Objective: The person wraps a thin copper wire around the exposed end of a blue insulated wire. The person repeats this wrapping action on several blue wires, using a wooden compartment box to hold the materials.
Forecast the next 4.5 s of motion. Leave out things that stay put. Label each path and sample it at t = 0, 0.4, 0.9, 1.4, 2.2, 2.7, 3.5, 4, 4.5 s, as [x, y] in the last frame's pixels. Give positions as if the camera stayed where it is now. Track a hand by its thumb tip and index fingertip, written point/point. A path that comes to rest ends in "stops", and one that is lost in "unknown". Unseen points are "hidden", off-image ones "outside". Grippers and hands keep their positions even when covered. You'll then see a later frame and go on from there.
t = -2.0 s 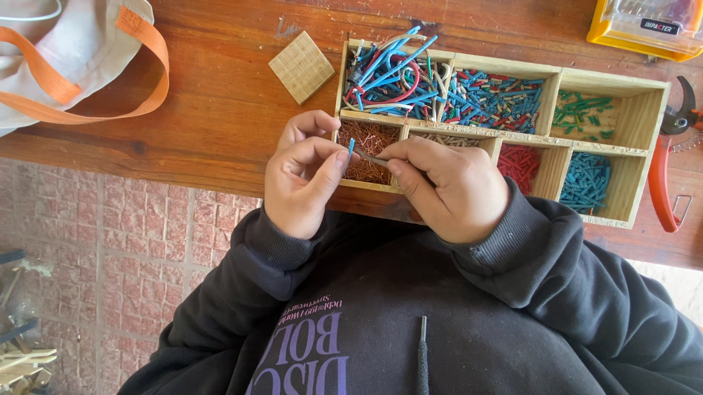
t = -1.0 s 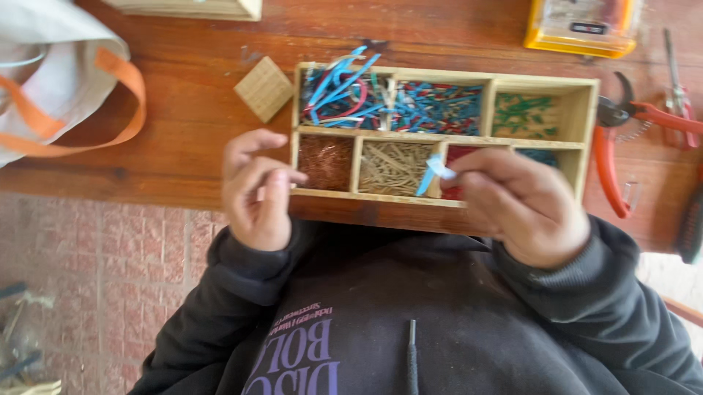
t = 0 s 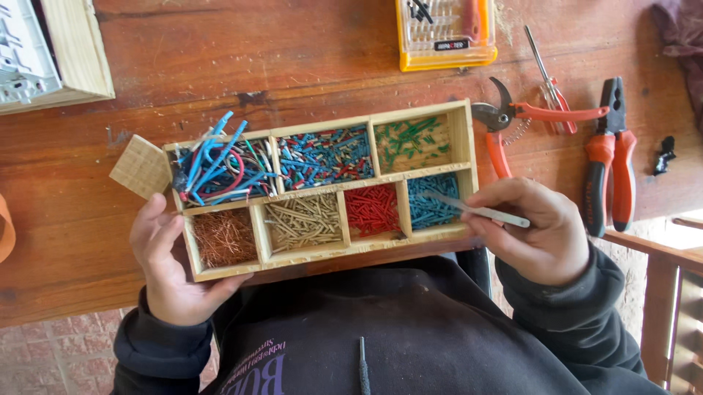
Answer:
metal tweezers: [483, 212] [444, 146] [363, 147] [331, 147] [368, 152] [421, 167] [464, 200] [467, 205] [474, 181]
short blue wire piece: hidden hidden hidden hidden [353, 168] [407, 149] hidden hidden hidden
left hand: [241, 274]/[175, 220] [233, 284]/[173, 204] [42, 134]/[70, 102] [99, 124]/[120, 106] [125, 117]/[145, 107] [134, 116]/[151, 108] [138, 107]/[150, 103] [142, 110]/[157, 106] [141, 109]/[157, 106]
right hand: [470, 220]/[474, 205] [466, 146]/[463, 135] [366, 145]/[349, 139] [330, 142]/[334, 140] [372, 137]/[365, 138] [426, 180]/[426, 164] [490, 211]/[474, 203] [458, 204]/[469, 191] [489, 185]/[497, 184]

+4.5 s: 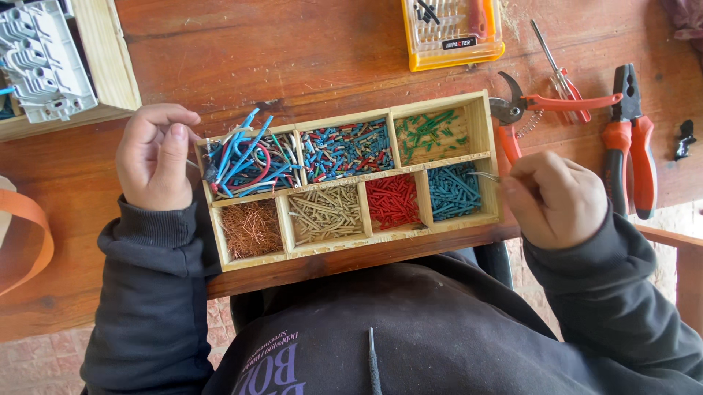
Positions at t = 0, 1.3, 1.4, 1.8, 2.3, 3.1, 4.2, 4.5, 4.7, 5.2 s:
metal tweezers: [494, 177] hidden hidden [373, 140] [327, 182] [268, 236] [287, 236] [283, 239] [281, 240] [277, 233]
short blue wire piece: hidden hidden hidden [354, 158] [301, 191] [260, 235] [279, 237] [277, 239] [276, 240] [275, 231]
left hand: [177, 123]/[190, 120] [186, 128]/[198, 121] [186, 129]/[199, 120] [190, 128]/[204, 121] [236, 200]/[232, 190] [232, 222]/[242, 244] [260, 232]/[270, 232] [261, 234]/[269, 232] [260, 233]/[271, 234] [253, 223]/[259, 228]
right hand: [510, 179]/[518, 178] [340, 130]/[362, 142] [356, 117]/[364, 128] [384, 115]/[383, 123] [343, 168]/[332, 167] [276, 225]/[294, 230] [318, 239]/[294, 228] [311, 240]/[294, 229] [312, 238]/[288, 229] [301, 235]/[281, 227]

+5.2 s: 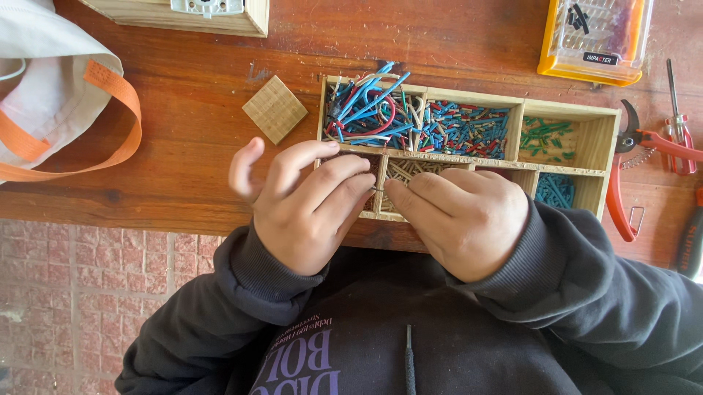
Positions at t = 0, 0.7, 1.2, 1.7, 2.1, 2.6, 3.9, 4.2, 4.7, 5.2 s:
metal tweezers: [383, 190] [393, 192] [404, 171] [390, 189] [387, 191] [385, 193] [395, 186] [374, 188] [364, 185] [366, 189]
short blue wire piece: [372, 189] [377, 190] [365, 176] [368, 188] [368, 192] [368, 192] [351, 178] [342, 169] [345, 172] [332, 164]
left hand: [369, 172]/[369, 180] [375, 174]/[375, 180] [362, 167]/[360, 175] [362, 179]/[370, 181] [361, 182]/[368, 184] [358, 182]/[369, 185] [351, 181]/[359, 179] [341, 169]/[348, 166] [345, 174]/[351, 170] [329, 165]/[334, 164]
right hand: [409, 199]/[388, 186] [429, 204]/[402, 187] [435, 180]/[406, 170] [423, 193]/[394, 183] [423, 199]/[395, 184] [419, 200]/[389, 187] [406, 190]/[393, 177] [384, 194]/[377, 180] [371, 185]/[381, 192] [372, 190]/[386, 199]

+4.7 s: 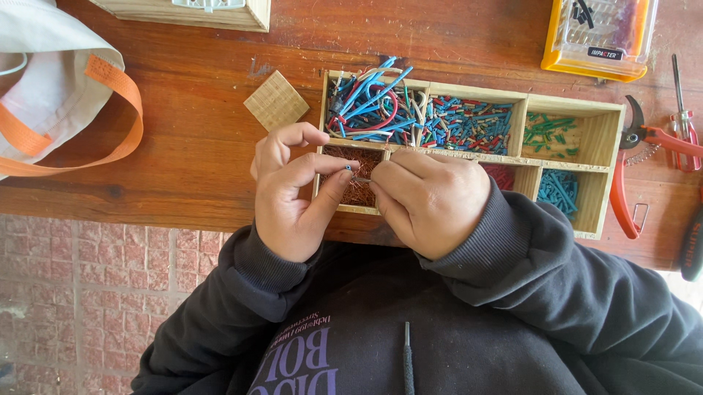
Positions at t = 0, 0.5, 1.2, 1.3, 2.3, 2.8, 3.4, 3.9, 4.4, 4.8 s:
short blue wire piece: [348, 168] [335, 161] [339, 162] [341, 162] [342, 164] [334, 158] [341, 163] [330, 157] [340, 164] [335, 160]
left hand: [348, 169]/[354, 166] [332, 161]/[338, 159] [339, 162]/[343, 160] [340, 163]/[346, 160] [343, 163]/[347, 164] [333, 160]/[338, 159] [346, 164]/[341, 170] [329, 159]/[336, 158] [344, 162]/[340, 169] [335, 161]/[336, 163]
right hand: [374, 181]/[384, 188] [375, 186]/[390, 196] [372, 180]/[374, 176] [369, 179]/[371, 176] [368, 180]/[369, 179] [378, 192]/[384, 200] [373, 181]/[382, 195] [373, 192]/[384, 200] [369, 182]/[380, 195] [374, 191]/[385, 203]

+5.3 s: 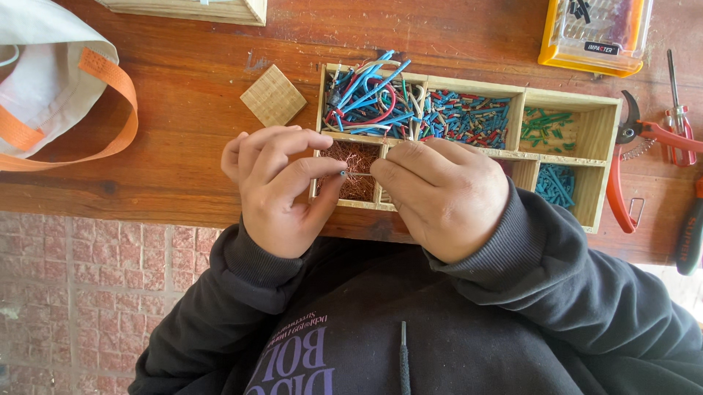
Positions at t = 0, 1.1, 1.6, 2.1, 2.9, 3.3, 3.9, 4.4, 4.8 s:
short blue wire piece: [344, 173] [352, 177] hidden hidden [366, 179] [337, 170] [344, 170] [335, 166] [342, 170]
left hand: [340, 163]/[341, 170] [350, 166]/[349, 174] [352, 169]/[358, 174] [357, 167]/[357, 172] [363, 167]/[361, 175] [331, 163]/[342, 159] [337, 166]/[344, 159] [328, 158]/[337, 158] [336, 162]/[341, 158]
right hand: [395, 171]/[374, 166] [395, 176]/[379, 177] [377, 195]/[375, 190] [384, 188]/[367, 175] [401, 182]/[381, 172] [395, 176]/[384, 163] [376, 182]/[368, 170] [380, 185]/[373, 185] [370, 179]/[369, 175]

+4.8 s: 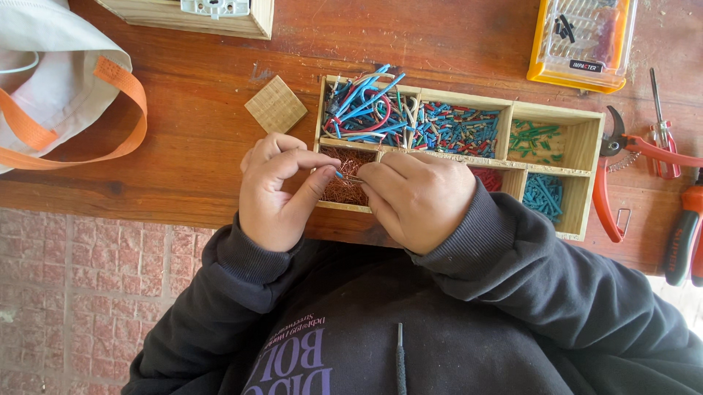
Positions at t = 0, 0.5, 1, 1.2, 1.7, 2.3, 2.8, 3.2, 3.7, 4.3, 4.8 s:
left hand: [333, 167]/[338, 164] [332, 166]/[335, 163] [333, 167]/[333, 166] [336, 170]/[337, 168] [341, 174]/[338, 173] [330, 165]/[329, 167] [337, 171]/[333, 174] [334, 170]/[328, 174] [335, 169]/[327, 175] [329, 167]/[331, 169] [336, 172]/[333, 175]
right hand: [365, 184]/[365, 180] [369, 190]/[373, 190] [360, 186]/[372, 190] [355, 185]/[369, 189] [357, 187]/[372, 191] [364, 191]/[370, 193] [356, 188]/[366, 189] stops

